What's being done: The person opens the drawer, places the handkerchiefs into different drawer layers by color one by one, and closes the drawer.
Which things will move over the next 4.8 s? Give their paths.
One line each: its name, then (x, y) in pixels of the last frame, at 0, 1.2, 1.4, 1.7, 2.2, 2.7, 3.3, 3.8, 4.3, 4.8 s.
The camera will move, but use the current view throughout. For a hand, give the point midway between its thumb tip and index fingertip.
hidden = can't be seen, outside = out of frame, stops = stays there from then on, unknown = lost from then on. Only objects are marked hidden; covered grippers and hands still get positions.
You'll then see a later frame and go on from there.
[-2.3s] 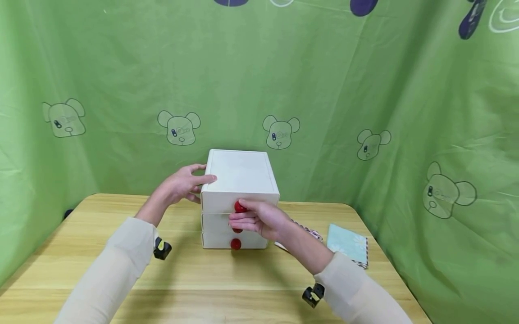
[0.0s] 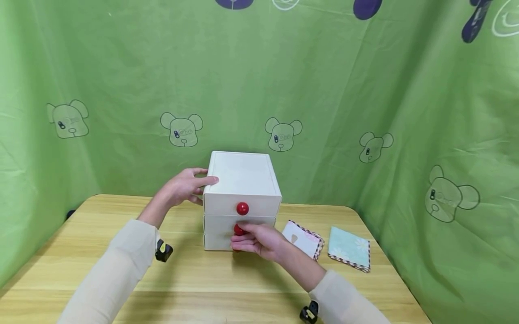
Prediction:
white drawer with red knob: (239, 226) (240, 233) (241, 235) (241, 238) (240, 247) (241, 253) (241, 256) stops
right hand: (250, 227) (249, 239) (250, 242) (250, 249) (250, 265) (250, 279) (249, 285) (249, 286) (250, 291) (252, 295)

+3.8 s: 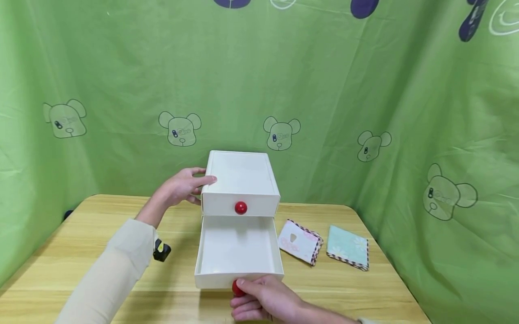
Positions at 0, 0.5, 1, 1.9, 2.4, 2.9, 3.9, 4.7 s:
right hand: (248, 285) (249, 290) (251, 294) (288, 243) (323, 189) (352, 194) (374, 221) (376, 232)

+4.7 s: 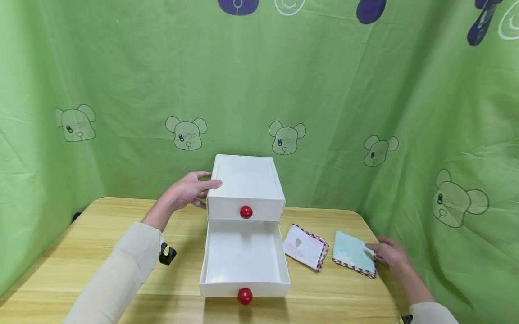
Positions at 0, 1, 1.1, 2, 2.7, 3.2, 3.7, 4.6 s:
mint green floral handkerchief: (354, 253) (354, 253) (354, 253) (354, 254) (353, 254) (352, 252) (350, 246) (346, 233)
right hand: (383, 238) (379, 248) (379, 248) (380, 247) (380, 246) (379, 242) (375, 233) (366, 217)

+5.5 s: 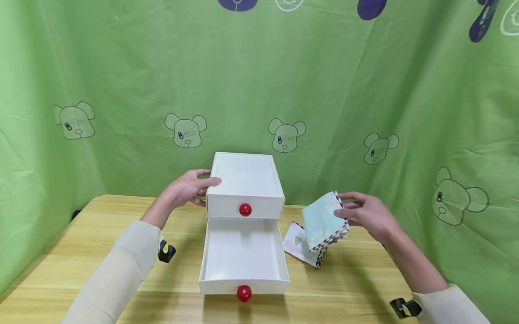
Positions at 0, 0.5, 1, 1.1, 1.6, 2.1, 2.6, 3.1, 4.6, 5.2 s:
mint green floral handkerchief: (325, 221) (314, 224) (305, 227) (304, 227) (290, 231) (276, 237) (267, 239) (264, 243) (264, 250) (257, 250)
right hand: (348, 203) (337, 202) (324, 203) (322, 203) (309, 207) (296, 213) (287, 215) (286, 222) (290, 232) (284, 231)

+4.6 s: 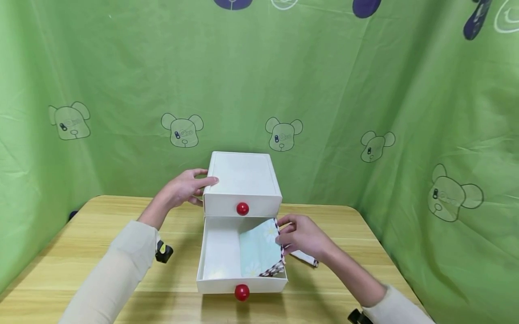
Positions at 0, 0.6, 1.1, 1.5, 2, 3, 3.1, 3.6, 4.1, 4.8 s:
mint green floral handkerchief: (261, 249) (254, 248) (249, 248) (243, 248) stops
right hand: (287, 230) (281, 230) (277, 229) (273, 229) (271, 229) (272, 227) (272, 227) (273, 226) (274, 223) (268, 228)

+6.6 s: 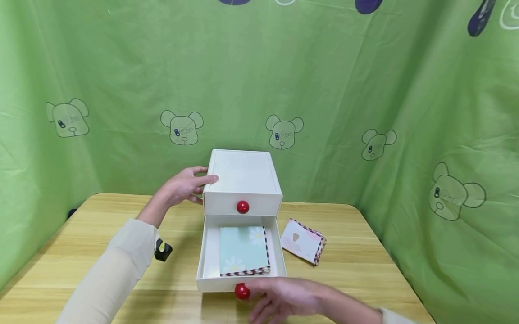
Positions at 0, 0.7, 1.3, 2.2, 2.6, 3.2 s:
white drawer with red knob: (242, 257) (242, 256) (242, 250) (241, 235) (241, 230) (240, 225)
right hand: (260, 292) (253, 286) (252, 276) (251, 244) (251, 235) (251, 227)

